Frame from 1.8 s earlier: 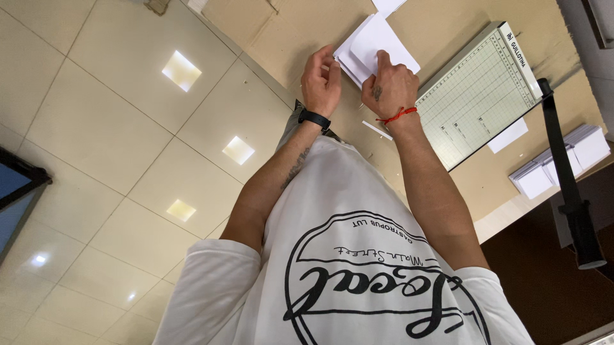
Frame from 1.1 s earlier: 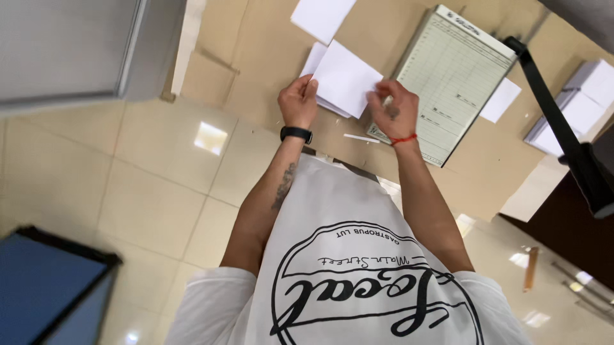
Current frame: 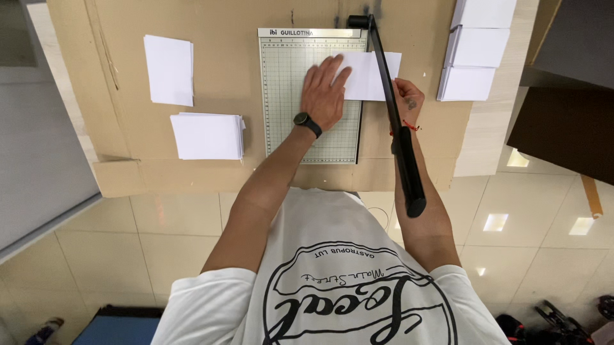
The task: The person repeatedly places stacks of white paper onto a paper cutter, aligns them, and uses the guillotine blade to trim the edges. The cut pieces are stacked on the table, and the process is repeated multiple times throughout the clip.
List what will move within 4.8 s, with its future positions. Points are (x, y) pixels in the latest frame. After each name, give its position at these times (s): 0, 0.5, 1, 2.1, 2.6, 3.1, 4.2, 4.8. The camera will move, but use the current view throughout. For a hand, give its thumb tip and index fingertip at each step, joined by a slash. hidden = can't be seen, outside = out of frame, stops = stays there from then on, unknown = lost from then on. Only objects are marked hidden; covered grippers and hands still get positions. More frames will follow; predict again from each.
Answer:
black guillotine blade arm: (394, 117) (394, 117) (394, 117) (364, 117) (400, 134) (381, 114) stops
thin batch of white paper sheets: (366, 76) (368, 71) (371, 71) (366, 76) (370, 82) (379, 82) hidden hidden
left hand: (342, 87)/(349, 68) (350, 84)/(357, 60) (353, 85)/(360, 61) (357, 92)/(362, 71) (357, 96)/(364, 76) (369, 107)/(377, 82) (248, 173)/(251, 166) (188, 173)/(176, 163)
right hand: (390, 79)/(389, 79) (391, 73)/(389, 77) (394, 73)/(391, 76) (359, 178)/(356, 189) (377, 225)/(369, 177) (382, 94)/(383, 94) (216, 166)/(215, 159) (208, 158)/(210, 149)

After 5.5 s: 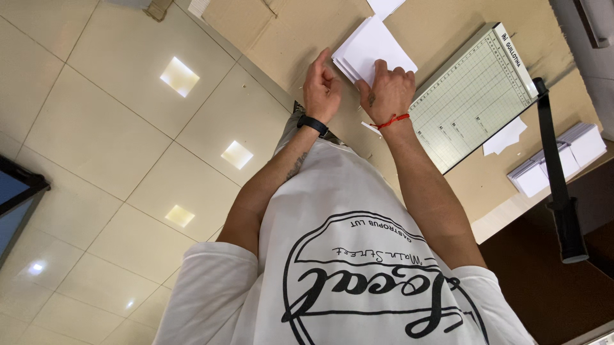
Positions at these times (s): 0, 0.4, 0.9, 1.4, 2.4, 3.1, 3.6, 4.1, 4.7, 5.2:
thin batch of white paper sheets: (377, 53) (378, 53) (382, 52) (383, 53) (383, 57) (382, 58) (384, 60) (390, 78) (448, 147) (504, 134)
left hand: (333, 78)/(327, 48) (332, 80)/(330, 50) (339, 74)/(341, 54) (339, 73)/(342, 55) (350, 61)/(353, 57) (348, 62)/(351, 56) (354, 45)/(350, 45) (366, 66)/(368, 58) (424, 135)/(427, 130) (493, 130)/(505, 122)
right hand: (358, 81)/(379, 76) (367, 78)/(379, 72) (367, 74)/(380, 72) (364, 74)/(379, 74) (359, 71)/(381, 65) (363, 66)/(379, 71) (355, 80)/(375, 76) (407, 104)/(413, 100) (457, 165)/(455, 167) (505, 147)/(502, 152)

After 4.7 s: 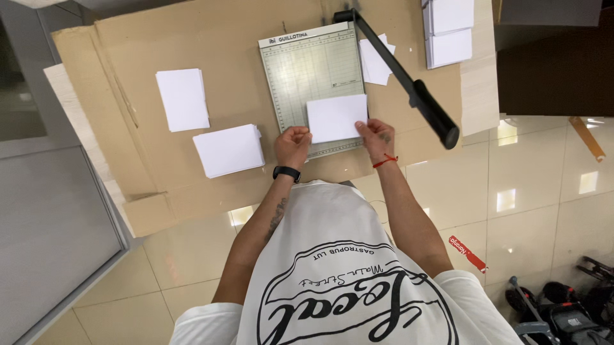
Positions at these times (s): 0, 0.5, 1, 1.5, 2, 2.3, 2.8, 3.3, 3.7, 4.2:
black guillotine blade arm: (402, 78) (402, 78) (402, 78) (402, 78) (397, 82) (370, 97) (422, 66) (393, 92) stops
thin batch of white paper sheets: (338, 118) (362, 61) (362, 55) (362, 56) (358, 60) stops
left hand: (310, 134)/(308, 129) (342, 77)/(345, 60) (351, 72)/(351, 49) (351, 74)/(351, 52) (350, 78)/(352, 58) (352, 80)/(355, 59) (352, 80)/(355, 59) (351, 79)/(354, 58) (349, 80)/(353, 59) (353, 83)/(355, 62)
right hand: (356, 121)/(359, 123) (374, 67)/(378, 71) (379, 58)/(381, 62) (405, 72)/(402, 77) (411, 149)/(414, 126) (380, 158)/(378, 173) (429, 181)/(407, 131) (372, 95)/(372, 86) (365, 90)/(364, 86) (366, 84)/(366, 77)

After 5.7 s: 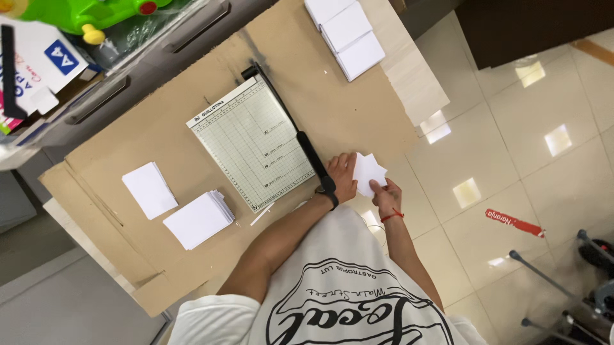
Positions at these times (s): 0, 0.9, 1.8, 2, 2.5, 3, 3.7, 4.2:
small pile of cut white paper pieces: (368, 174) (256, 165) (263, 161) (285, 151) (365, 72) (363, 49) (363, 49) hidden
left hand: (356, 181)/(355, 152) (257, 167)/(251, 161) (259, 170)/(262, 160) (281, 160)/(282, 156) (318, 148)/(321, 150) (331, 151)/(326, 149) (264, 198)/(263, 192) (209, 243)/(206, 241)
right hand: (371, 180)/(373, 178) (257, 166)/(258, 158) (272, 161)/(272, 156) (296, 152)/(297, 153) (375, 73)/(374, 83) (375, 58)/(374, 65) (245, 209)/(247, 208) (212, 229)/(206, 222)

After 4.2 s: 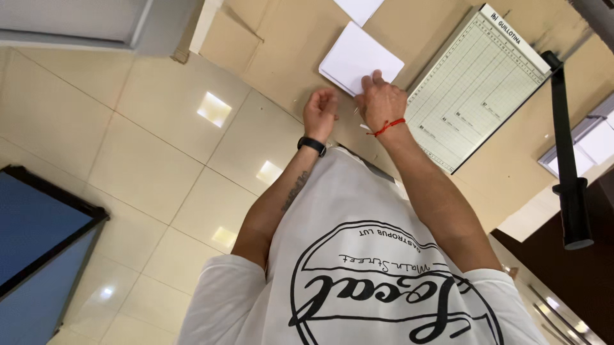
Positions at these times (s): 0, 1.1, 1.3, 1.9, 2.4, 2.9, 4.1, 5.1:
thin batch of white paper sheets: (361, 62) (358, 55) (358, 55) (362, 55) (360, 53) (359, 52) (447, 144) (515, 113)
left hand: (335, 98)/(334, 91) (324, 71)/(322, 59) (327, 68)/(326, 57) (333, 66)/(331, 57) (330, 64)/(327, 54) (326, 66)/(325, 51) (437, 133)/(447, 131) (507, 121)/(526, 107)
right hand: (360, 96)/(366, 85) (347, 88)/(360, 69) (343, 84)/(360, 69) (334, 73)/(365, 76) (346, 65)/(363, 74) (333, 71)/(361, 76) (467, 157)/(469, 149) (530, 130)/(529, 134)

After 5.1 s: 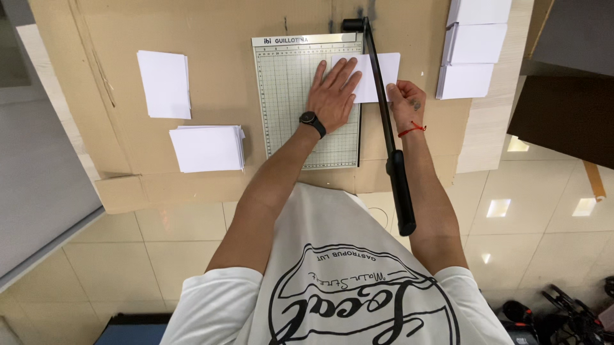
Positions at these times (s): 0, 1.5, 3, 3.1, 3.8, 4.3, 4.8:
black guillotine blade arm: (388, 127) (388, 127) (365, 119) (363, 119) (387, 127) stops
thin batch of white paper sheets: (365, 78) (363, 73) (365, 76) (366, 80) (371, 80) (372, 85) (371, 100)
left hand: (354, 95)/(361, 72) (355, 90)/(365, 67) (360, 93)/(364, 69) (360, 93)/(365, 70) (359, 94)/(364, 71) (358, 110)/(358, 81) (316, 155)/(309, 133)
right hand: (388, 83)/(390, 87) (389, 80)/(389, 82) (353, 198)/(355, 201) (353, 190)/(352, 192) (375, 170)/(376, 150) (381, 92)/(381, 90) (331, 141)/(334, 143)

